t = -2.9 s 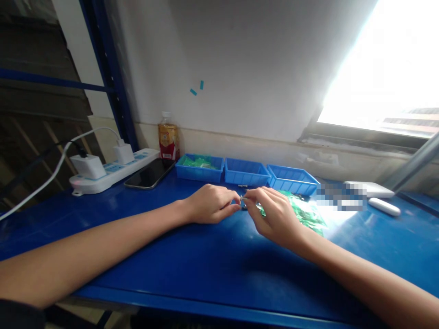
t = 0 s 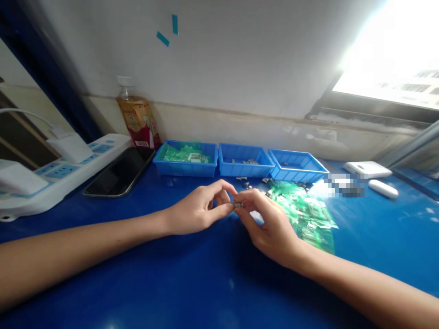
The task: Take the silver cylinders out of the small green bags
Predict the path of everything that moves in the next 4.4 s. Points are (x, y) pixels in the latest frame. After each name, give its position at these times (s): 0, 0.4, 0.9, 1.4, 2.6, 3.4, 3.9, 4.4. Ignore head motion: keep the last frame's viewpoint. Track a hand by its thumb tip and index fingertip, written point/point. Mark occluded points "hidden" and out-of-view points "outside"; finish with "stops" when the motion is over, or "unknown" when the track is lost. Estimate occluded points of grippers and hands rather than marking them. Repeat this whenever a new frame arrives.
left hand: (236, 206)/(237, 199) (233, 210)/(230, 197) (232, 206)/(229, 207) (232, 208)/(229, 211) (232, 213)/(230, 209) (230, 210)/(227, 213) (231, 213)/(229, 208) (230, 207)/(224, 218)
right hand: (240, 209)/(235, 205) (238, 216)/(233, 207) (237, 211)/(238, 207) (231, 217)/(246, 229) (238, 210)/(247, 226) (237, 213)/(246, 229) (237, 211)/(244, 228) (232, 217)/(244, 228)

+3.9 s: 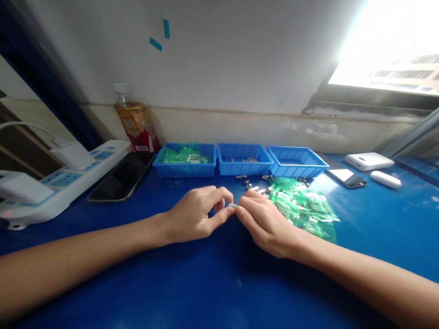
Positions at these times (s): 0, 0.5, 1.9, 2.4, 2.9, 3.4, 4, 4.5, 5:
left hand: (231, 211)/(229, 207) (230, 206)/(225, 216) (233, 216)/(234, 208) (231, 207)/(227, 215) (230, 208)/(231, 209) stops
right hand: (236, 209)/(245, 225) (232, 215)/(244, 225) (237, 210)/(245, 223) (235, 216)/(235, 212) (237, 210)/(234, 204) (238, 207)/(232, 200) stops

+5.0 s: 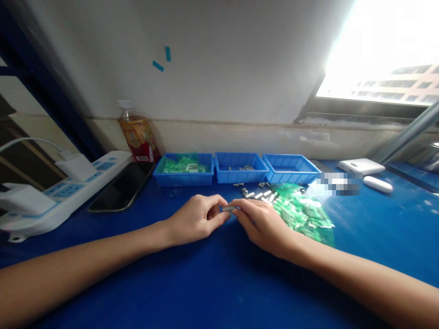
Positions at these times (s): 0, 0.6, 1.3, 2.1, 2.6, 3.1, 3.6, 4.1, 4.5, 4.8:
small silver cylinder: (228, 208) (237, 190) hidden hidden hidden hidden hidden hidden hidden hidden
small green plastic bag: hidden hidden (286, 215) (268, 250) (268, 250) (261, 283) (260, 280) (252, 257) (227, 246) (224, 243)
small green plastic bag: (320, 236) (320, 236) (320, 236) (315, 261) (331, 317) stops
small green plastic bag: hidden hidden hidden hidden hidden hidden hidden (238, 197) (233, 207) (229, 204)
small green plastic bag: hidden hidden hidden (275, 203) (262, 215) (276, 222) (276, 222) (276, 232) (271, 246) (271, 246)
bunch of loose silver cylinders: (263, 196) (263, 196) (263, 196) (271, 223) (262, 245) (269, 252) (268, 255) (269, 261) (251, 253) (251, 253)
pile of small screws: hidden hidden hidden hidden (249, 191) (268, 201) (268, 201) (265, 200) (275, 220) (247, 208)
left hand: (231, 214)/(228, 215) (231, 215)/(229, 211) (248, 221)/(254, 198) (262, 212)/(259, 188) (252, 220)/(248, 200) (272, 321)/(284, 256) (267, 299)/(275, 249) (255, 264)/(263, 227) (232, 228)/(234, 198) (226, 217)/(226, 192)
right hand: (234, 211)/(227, 209) (242, 191)/(237, 186) (291, 200)/(284, 185) (269, 209)/(263, 189) (256, 215)/(251, 190) (283, 189)/(268, 182) (284, 184)/(276, 182) (254, 196)/(249, 182) (258, 199)/(251, 187) (279, 182)/(279, 182)

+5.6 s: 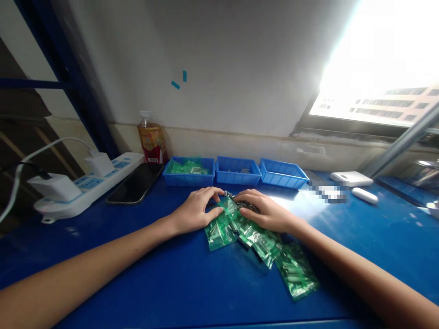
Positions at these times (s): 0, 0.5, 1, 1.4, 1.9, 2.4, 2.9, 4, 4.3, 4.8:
small green plastic bag: (219, 232) (219, 232) (219, 232) (219, 232) (219, 232) (219, 232) (219, 232) (219, 232) (220, 234) (225, 218)
small green plastic bag: (227, 207) (223, 212) (235, 228) (238, 214) (233, 207) (231, 205) (243, 211) (197, 169) stops
small green plastic bag: (263, 243) (264, 248) (263, 252) stops
left hand: (223, 209)/(225, 196) (228, 221)/(231, 201) (231, 231)/(231, 237) (234, 226)/(237, 224) (227, 216)/(228, 215) (230, 211)/(231, 217) (226, 215)/(238, 211) (200, 174)/(201, 163) (223, 230)/(218, 206) (215, 214)/(218, 219)
right hand: (240, 211)/(233, 202) (243, 213)/(236, 203) (239, 216)/(249, 238) (255, 214)/(247, 215) (242, 226)/(237, 221) (249, 217)/(234, 208) (247, 215)/(244, 220) (247, 215)/(239, 209) (242, 230)/(235, 216) (245, 220)/(237, 223)

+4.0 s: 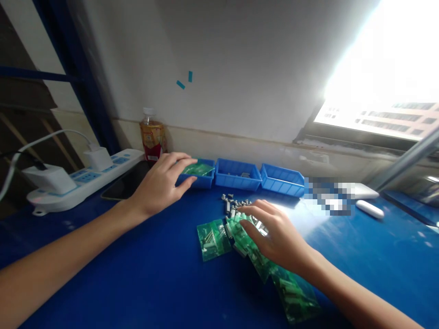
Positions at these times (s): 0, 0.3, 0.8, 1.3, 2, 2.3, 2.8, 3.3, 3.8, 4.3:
small green plastic bag: (213, 239) (215, 238) (221, 222) (232, 218) (221, 205) (232, 227) (234, 220) (230, 211) (239, 218) (223, 196)
left hand: (199, 175)/(201, 162) (219, 234)/(216, 209) (211, 217)/(214, 222) (225, 229)/(228, 236) (222, 215)/(220, 213) (220, 231)/(227, 234) (224, 223)/(224, 230) (222, 218)/(221, 218) (227, 233)/(235, 230) (215, 199)/(214, 200)
right hand: (245, 221)/(237, 213) (239, 236)/(233, 220) (242, 226)/(234, 228) (250, 217)/(239, 217) (242, 230)/(229, 212) (236, 235)/(235, 236) (248, 225)/(228, 213) (240, 231)/(233, 207) (245, 228)/(232, 227) (249, 223)/(233, 203)

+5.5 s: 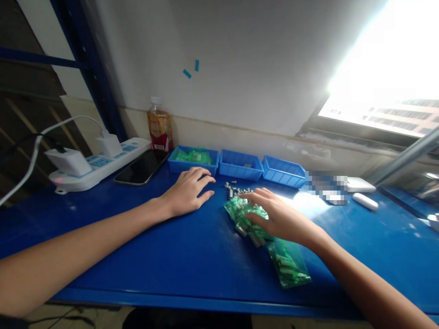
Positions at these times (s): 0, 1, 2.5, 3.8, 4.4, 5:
small green plastic bag: (257, 228) (238, 205) (240, 204) (232, 207) (230, 205) (237, 195)
left hand: (214, 193)/(216, 183) (232, 204)/(230, 208) (233, 210)/(230, 212) (231, 205)/(234, 196) (229, 196)/(232, 193) (229, 202)/(233, 193)
right hand: (249, 214)/(239, 198) (244, 226)/(227, 226) (253, 204)/(247, 205) (245, 214)/(235, 210) (243, 215)/(235, 212) (246, 203)/(242, 209)

